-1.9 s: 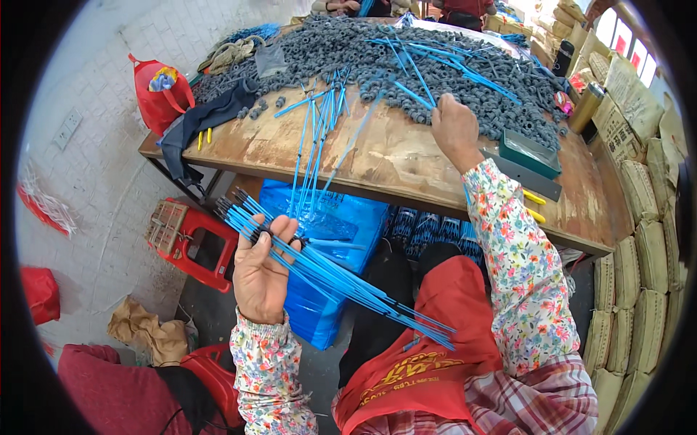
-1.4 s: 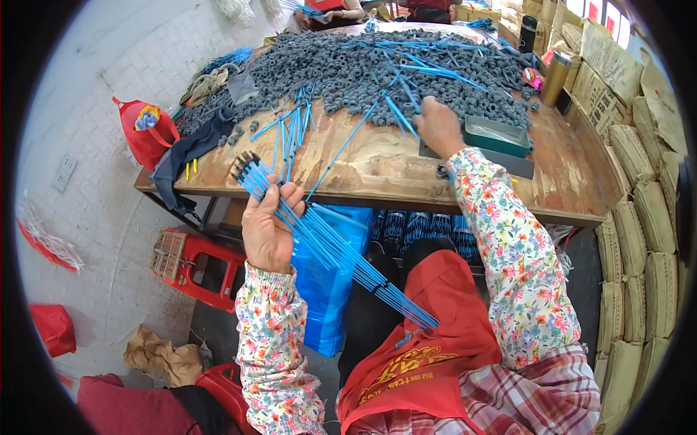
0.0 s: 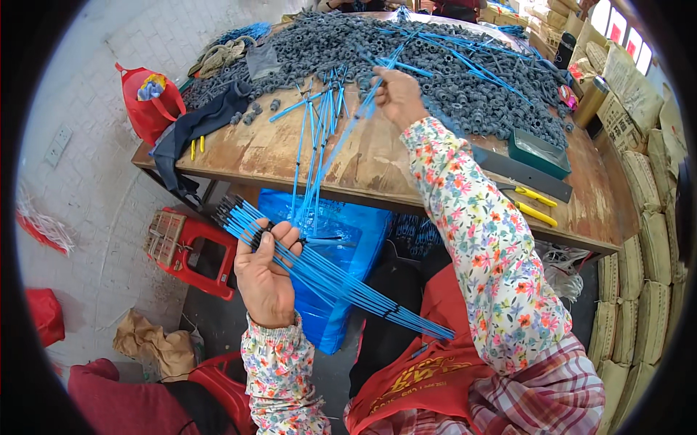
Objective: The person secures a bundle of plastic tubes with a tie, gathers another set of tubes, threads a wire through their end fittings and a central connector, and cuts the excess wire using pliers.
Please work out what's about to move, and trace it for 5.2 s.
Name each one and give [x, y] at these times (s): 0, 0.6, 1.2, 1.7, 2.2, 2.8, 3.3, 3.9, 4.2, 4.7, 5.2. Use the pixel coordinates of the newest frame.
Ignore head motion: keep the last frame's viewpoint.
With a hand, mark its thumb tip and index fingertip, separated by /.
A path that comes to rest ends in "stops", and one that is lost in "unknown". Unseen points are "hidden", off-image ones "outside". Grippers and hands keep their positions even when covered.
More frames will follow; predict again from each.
bundle of blue black-tipped tubes: [310, 266] [337, 247] [361, 205] [360, 203] [358, 200] [340, 216] [345, 290] [335, 425] [309, 414] [330, 376] [427, 296]
single blue tube with black joints: [354, 122] [457, 168] [426, 233] [421, 216] [415, 218] [397, 223] hidden hidden hidden hidden hidden
single blue tube with black joints: hidden [467, 121] [447, 156] [447, 161] [447, 161] [438, 166] [356, 149] [301, 170] [292, 164] [292, 164] hidden
left hand: [262, 232]/[265, 221] [297, 190]/[298, 179] [349, 119]/[332, 112] [330, 120]/[324, 123] [336, 119]/[323, 129] [298, 147]/[291, 153] [267, 309]/[240, 247] outside outside outside/[208, 420] [339, 355]/[323, 205]
right hand: [378, 68]/[374, 71] [413, 100]/[407, 110] [388, 172]/[396, 174] [432, 281]/[434, 259] [430, 142]/[446, 145] [414, 135]/[416, 136] [350, 104]/[362, 106] [294, 161]/[318, 142] [328, 149]/[333, 136] [340, 138]/[341, 134] [454, 163]/[448, 154]

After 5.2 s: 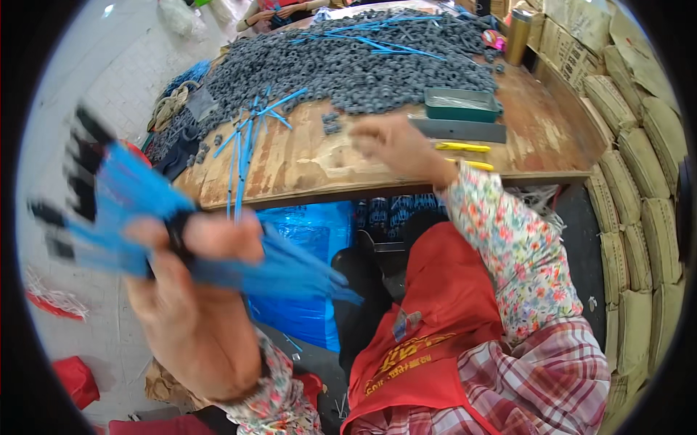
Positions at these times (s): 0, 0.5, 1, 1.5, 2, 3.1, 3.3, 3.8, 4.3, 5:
bundle of blue black-tipped tubes: [223, 252] [404, 246] [380, 214] [414, 218] [427, 199] [412, 174] stops
thin metal wire: hidden hidden hidden hidden hidden hidden [446, 84] [419, 109] [418, 110] [412, 107]
left hand: [146, 268]/[145, 212] [356, 242]/[341, 190] [399, 207]/[393, 182] [457, 228]/[460, 207] [428, 188]/[428, 176] [412, 154]/[418, 145] stops
right hand: [358, 143]/[353, 135] [452, 200]/[446, 186] [401, 242]/[397, 183] [432, 259]/[430, 230] [464, 221]/[462, 206] [462, 92]/[461, 93] [458, 86]/[456, 86] [438, 114]/[434, 106] [431, 115]/[432, 109] [429, 109]/[424, 102]

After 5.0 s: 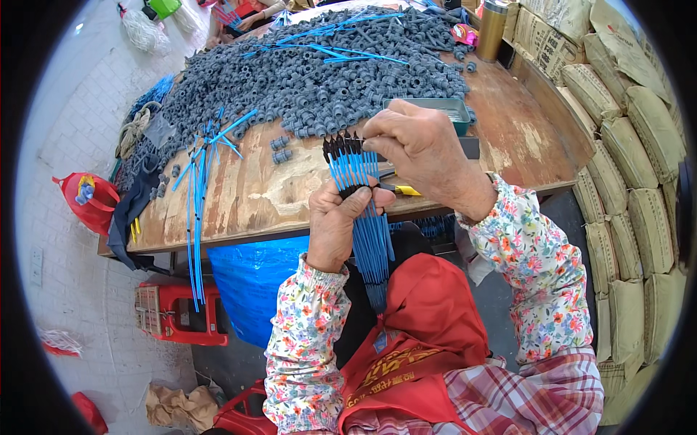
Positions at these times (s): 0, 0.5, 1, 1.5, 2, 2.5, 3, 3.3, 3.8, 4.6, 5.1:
bundle of blue black-tipped tubes: [366, 217] [365, 217] [365, 221] [364, 220] [365, 221] [363, 222] [364, 225] [364, 225] [365, 229] [353, 212] [357, 214]
thin metal wire: [357, 139] [352, 139] [350, 144] [340, 144] [339, 146] [337, 148] [336, 150] [339, 154] [344, 161] [351, 169] [352, 165]
left hand: [367, 188]/[373, 178] [360, 183]/[371, 178] [354, 180]/[371, 181] [342, 177]/[368, 182] [343, 176]/[369, 180] [338, 175]/[368, 180] [338, 175]/[369, 179] [337, 178]/[368, 183] [361, 190]/[373, 184] [359, 212]/[365, 197] [361, 211]/[364, 194]
right hand: [377, 139]/[371, 130] [369, 135]/[354, 129] [367, 137]/[354, 139] [358, 139]/[342, 137] [356, 139]/[340, 139] [352, 139]/[339, 139] [349, 141]/[335, 140] [346, 141]/[334, 142] [331, 146]/[303, 127] [420, 109]/[421, 107] [416, 88]/[415, 88]

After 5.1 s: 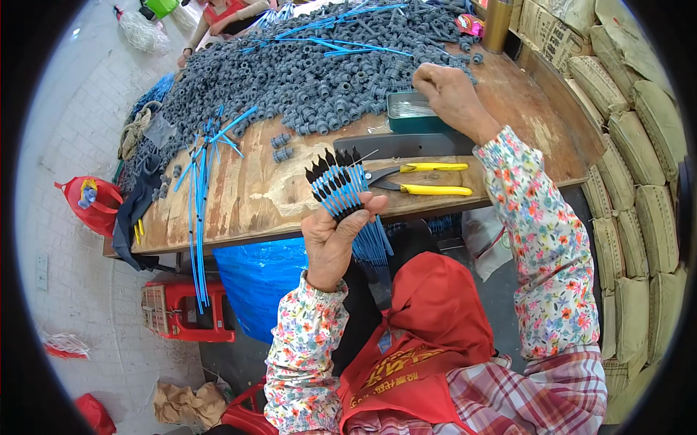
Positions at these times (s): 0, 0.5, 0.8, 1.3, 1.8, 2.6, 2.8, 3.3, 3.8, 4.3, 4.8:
thin metal wire: [353, 164] [347, 172] [347, 172] [345, 172] [344, 172] [344, 179] stops
thin metal wire: [412, 90] [364, 153] [365, 154] [363, 156] [361, 157] [356, 160] [358, 159] [353, 161] [347, 161] stops
right hand: [419, 81]/[418, 82] [396, 154]/[381, 147] [396, 157]/[382, 151] [391, 161]/[379, 154] [389, 161]/[378, 154] [380, 187]/[383, 157] [385, 184]/[384, 156] [369, 159]/[365, 150] [375, 161]/[359, 154] [380, 162]/[359, 153] [371, 164]/[355, 155]

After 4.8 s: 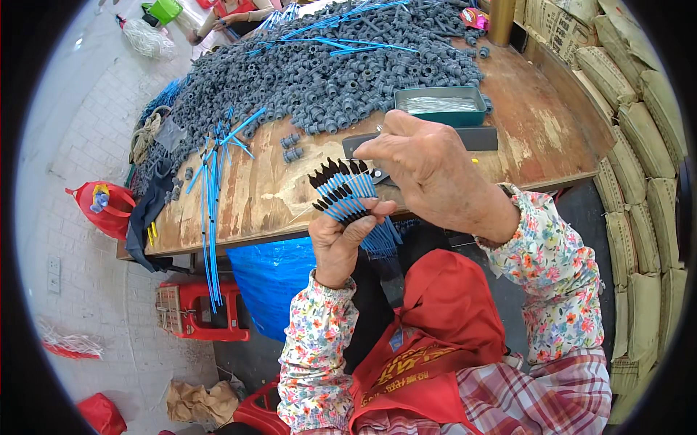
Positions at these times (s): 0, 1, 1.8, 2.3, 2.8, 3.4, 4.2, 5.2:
thin metal wire: [354, 179] [352, 182] [350, 183] [350, 183] [354, 193] [356, 193] [353, 193] [354, 187]
thin metal wire: [357, 160] [359, 158] [356, 158] [356, 159] [352, 165] [345, 166] [337, 170] [343, 166]
right hand: [381, 160]/[365, 152] [375, 156]/[362, 148] [373, 157]/[357, 152] [371, 155]/[352, 150] [370, 163]/[347, 155] [360, 163]/[343, 158] [350, 167]/[337, 159] [354, 161]/[337, 157]

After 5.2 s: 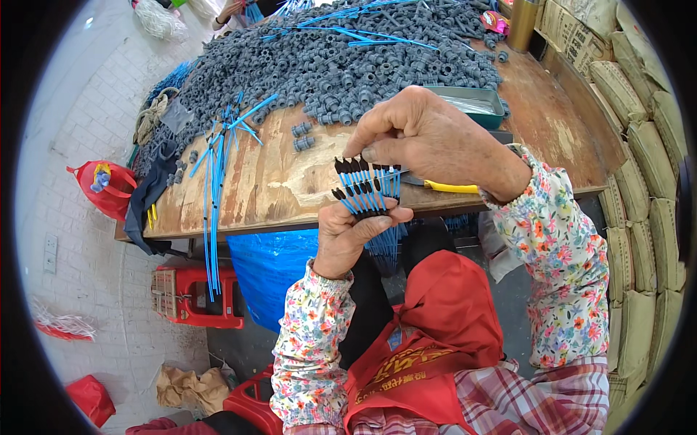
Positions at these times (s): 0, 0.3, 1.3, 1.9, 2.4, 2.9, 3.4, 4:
bundle of blue black-tipped tubes: [377, 217] [378, 217] [377, 211] [383, 207] [391, 212] [389, 205] [379, 224] [418, 215]
thin metal wire: [362, 159] [361, 160] [379, 154] [366, 138] [382, 108] [379, 102] hidden hidden
left hand: [385, 220]/[392, 201] [387, 218]/[392, 201] [387, 211]/[393, 191] [389, 206]/[396, 186] [388, 241]/[375, 223] [397, 222]/[395, 230] [356, 201]/[387, 198] [406, 265]/[432, 261]
right hand: [374, 155]/[355, 149] [373, 153]/[356, 152] [431, 126]/[378, 122] [354, 184]/[347, 168] [359, 154]/[362, 153] [360, 158]/[368, 158] [360, 180]/[313, 177] [407, 87]/[398, 83]

